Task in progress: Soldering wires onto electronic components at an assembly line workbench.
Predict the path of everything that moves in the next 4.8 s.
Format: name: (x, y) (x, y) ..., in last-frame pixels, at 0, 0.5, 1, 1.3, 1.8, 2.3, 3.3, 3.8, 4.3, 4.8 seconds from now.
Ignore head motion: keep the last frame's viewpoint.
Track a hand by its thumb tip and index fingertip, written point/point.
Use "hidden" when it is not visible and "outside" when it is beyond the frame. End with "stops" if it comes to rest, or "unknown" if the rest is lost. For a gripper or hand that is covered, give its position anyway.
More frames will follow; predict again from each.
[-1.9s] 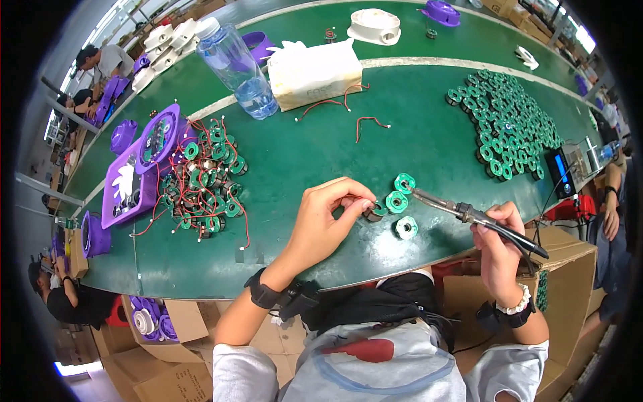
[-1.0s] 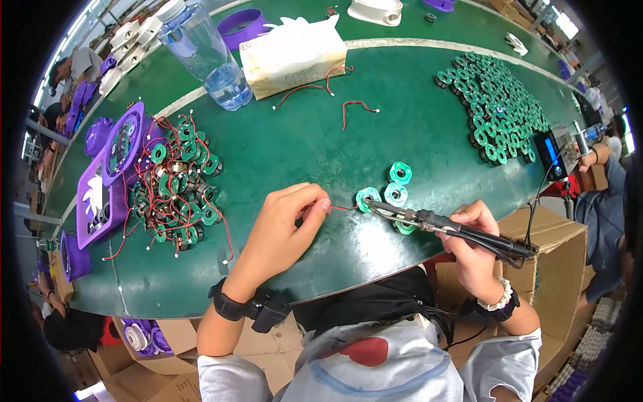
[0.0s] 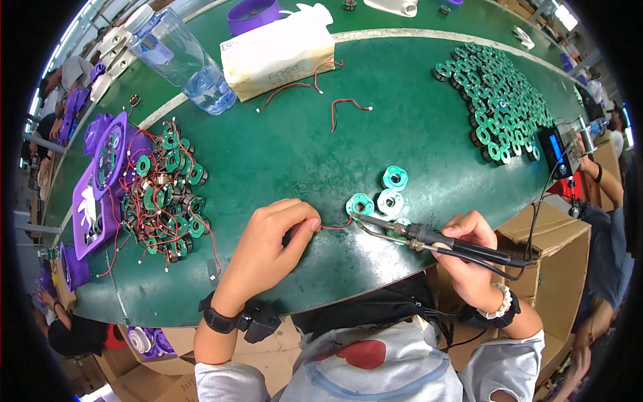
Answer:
soldering iron: (430, 236) (433, 237) (439, 230) (435, 233) (435, 233) (436, 235) (503, 205) (493, 200) (502, 192) (506, 196)
green ring motor stator: (197, 227) (197, 227) (197, 227) (197, 227) (197, 227) (197, 227) (197, 227) (196, 232) (342, 210) (375, 166)
red wire with white connector: (336, 226) (336, 226) (339, 227) (341, 229) (341, 230) (342, 230) (322, 108) stops
red wire with white connector: hidden hidden hidden hidden hidden hidden hidden hidden (288, 193) (360, 172)
left hand: (314, 223)/(312, 225) (313, 223)/(311, 225) (314, 224)/(312, 228) (317, 228)/(313, 231) (319, 227)/(315, 231) (318, 229)/(314, 232) (311, 227)/(297, 180) (223, 252)/(213, 249) (310, 174)/(309, 189) (352, 169)/(344, 183)
right hand: (433, 251)/(449, 237) (433, 250)/(452, 237) (440, 245)/(460, 230) (435, 247)/(454, 232) (434, 246)/(455, 233) (435, 249)/(456, 234) (513, 217)/(527, 208) (504, 205)/(515, 197) (507, 198)/(519, 191) (509, 205)/(522, 196)

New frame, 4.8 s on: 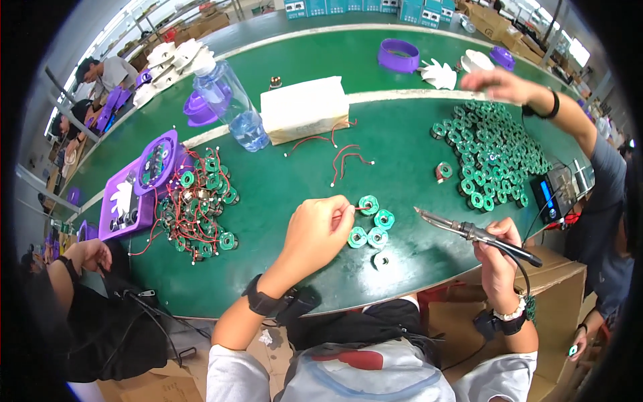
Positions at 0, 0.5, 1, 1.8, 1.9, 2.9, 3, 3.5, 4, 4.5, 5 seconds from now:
soldering iron: (479, 234) (433, 225) (445, 218) (455, 227) (455, 226) (457, 220) (457, 221) (452, 221) (455, 220) (451, 221) (443, 227)
green ring motor stator: (368, 205) (366, 204) (364, 204) (355, 185) (353, 185) (363, 217) (363, 216) (355, 216) (364, 216) (376, 210) (369, 210)
red wire with white connector: (357, 209) (349, 212) (345, 207) (329, 181) (327, 181) (330, 205) hidden hidden hidden (355, 211) (355, 222)
left hand: (351, 206)/(344, 216) (338, 213)/(334, 226) (337, 202)/(316, 214) (347, 193)/(345, 191) (346, 192)/(343, 191) (348, 209)/(343, 211) (347, 213)/(343, 214) (346, 220)/(339, 227) (346, 202)/(347, 215) (346, 200)/(350, 210) (344, 225)/(337, 234)
right hand: (481, 241)/(494, 234) (431, 234)/(444, 223) (448, 226)/(461, 217) (464, 238)/(480, 226) (463, 237)/(479, 225) (463, 228)/(477, 218) (463, 228)/(477, 218) (458, 228)/(470, 219) (459, 228)/(471, 217) (456, 229)/(468, 219) (446, 233)/(458, 225)

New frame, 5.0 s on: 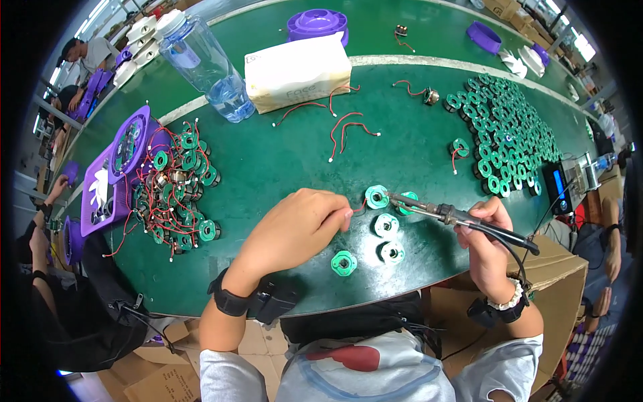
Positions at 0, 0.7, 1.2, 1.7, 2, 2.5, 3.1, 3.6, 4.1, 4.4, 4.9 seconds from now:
soldering iron: (460, 217) (438, 228) (436, 229) (435, 230) (441, 225) (432, 230) (433, 229) (475, 209) (547, 164) (554, 175) (485, 199)
green ring motor stator: (459, 148) (459, 148) (459, 148) (459, 148) (459, 148) (459, 148) (459, 148) (459, 148) (459, 148) (455, 151) (362, 188)
red wire with white connector: (359, 209) (360, 225) (362, 225) (361, 224) (358, 223) (355, 228) (356, 229) (297, 145) stops
red wire with white connector: (453, 161) (453, 161) (453, 161) (453, 161) (453, 161) (453, 161) (453, 161) (453, 161) (453, 161) (409, 167) (337, 180)
left hand: (346, 213)/(338, 223) (345, 231)/(339, 240) (348, 234)/(341, 242) (349, 235)/(342, 242) (341, 231)/(332, 237) (337, 237)/(327, 239) (340, 238)/(329, 241) (263, 146)/(249, 113) (438, 171)/(444, 146) (447, 145)/(449, 151) (330, 162)/(316, 171)
right hand: (463, 225)/(477, 216) (440, 240)/(454, 230) unknown

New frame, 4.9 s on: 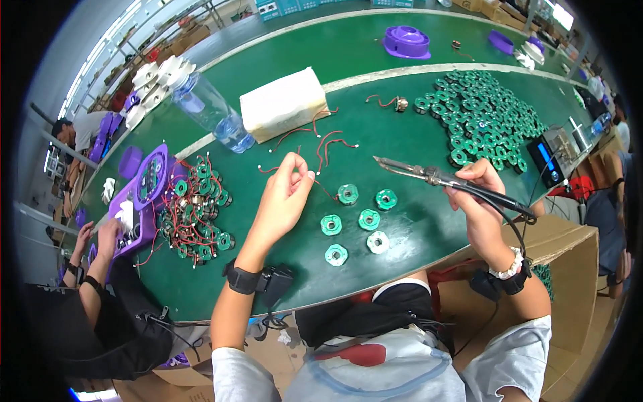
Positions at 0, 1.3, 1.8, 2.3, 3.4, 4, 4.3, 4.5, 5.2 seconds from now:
soldering iron: (450, 181) (408, 218) (404, 218) (405, 217) (481, 151) (502, 153) (498, 166) (495, 186) (462, 195)
green ring motor stator: (401, 104) (401, 104) (401, 104) (401, 104) (401, 104) (399, 107) (380, 114) (337, 139) (322, 197)
red wire with white connector: (325, 190) (341, 220) (343, 220) (344, 220) (303, 185) stops
left hand: (314, 175)/(305, 184) (333, 226)/(329, 227) (336, 228)/(331, 228) (334, 230)/(332, 230) (288, 170)/(288, 160) (377, 118)/(382, 108) (372, 107)/(366, 107) (349, 119)/(341, 123) (315, 215)/(315, 216)
right hand: (449, 188)/(463, 180) (407, 228)/(419, 217) (406, 228)/(418, 218) (407, 228)/(418, 217) (487, 166)/(498, 161) (508, 159)/(519, 157) (508, 176)/(518, 169) (504, 196)/(516, 185) (471, 202)/(485, 191)

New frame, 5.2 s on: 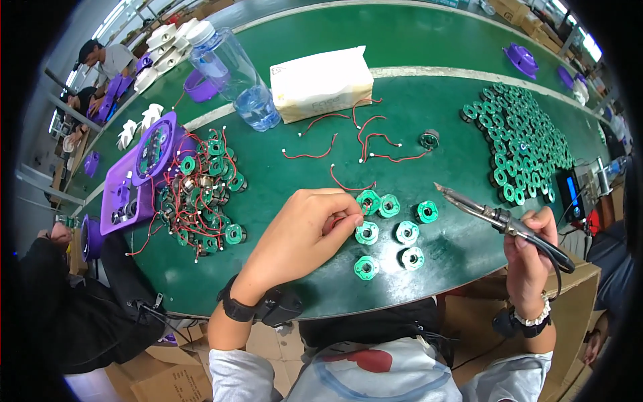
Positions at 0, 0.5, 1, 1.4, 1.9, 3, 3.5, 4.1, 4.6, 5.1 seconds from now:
soldering iron: (510, 224) (447, 233) (483, 211) (489, 209) (490, 209) (473, 221) (465, 227) (446, 233) (437, 232) (435, 231)
green ring motor stator: (368, 202) (363, 215) (358, 215) (363, 218) (369, 219) (368, 208) stops
left hand: (353, 220)/(352, 220) (339, 225)/(339, 224) (342, 223)/(354, 205) (350, 227)/(361, 215) (349, 228)/(354, 224) (355, 236)/(344, 227) (332, 235)/(334, 232) (347, 240)/(346, 239) (345, 241)/(342, 241) (345, 241)/(341, 241)
right hand: (519, 235)/(532, 225) (450, 245)/(466, 232) (485, 221)/(499, 210) (495, 219)/(507, 208) (495, 218)/(508, 208) (478, 230)/(492, 220) (468, 236)/(482, 225) (444, 244)/(457, 232) (438, 244)/(452, 232) (437, 244)/(451, 232)

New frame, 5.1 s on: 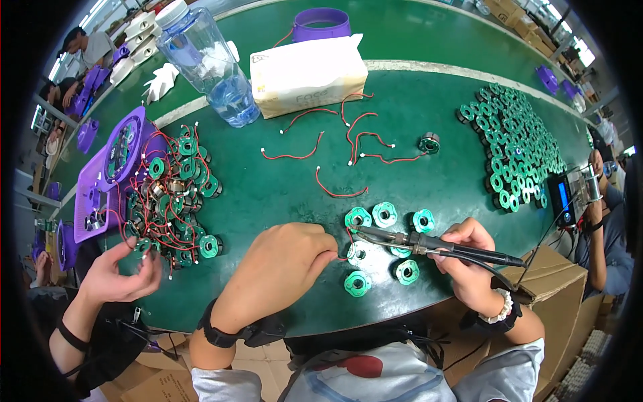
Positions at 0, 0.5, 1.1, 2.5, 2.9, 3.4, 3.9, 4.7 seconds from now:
soldering iron: (430, 242) (428, 246) (450, 227) (526, 225) (493, 223) (488, 222) (562, 201) (488, 236)
green ring motor stator: (358, 220) (358, 220) (352, 222) (413, 194) (385, 189) (390, 195) (462, 209) (438, 206)
left hand: (332, 255)/(328, 255) (333, 256)/(329, 253) (308, 249)/(307, 247) (380, 192)/(375, 194) (353, 197)/(347, 204) (375, 205)/(366, 214) (450, 182)/(439, 196) (400, 230)/(391, 230)
right hand: (433, 257)/(447, 244) (430, 260)/(445, 247) (455, 236)/(469, 226) (520, 234)/(530, 227) (495, 233)/(507, 224) (487, 231)/(499, 224) (570, 212)/(572, 213) (488, 243)/(500, 239)

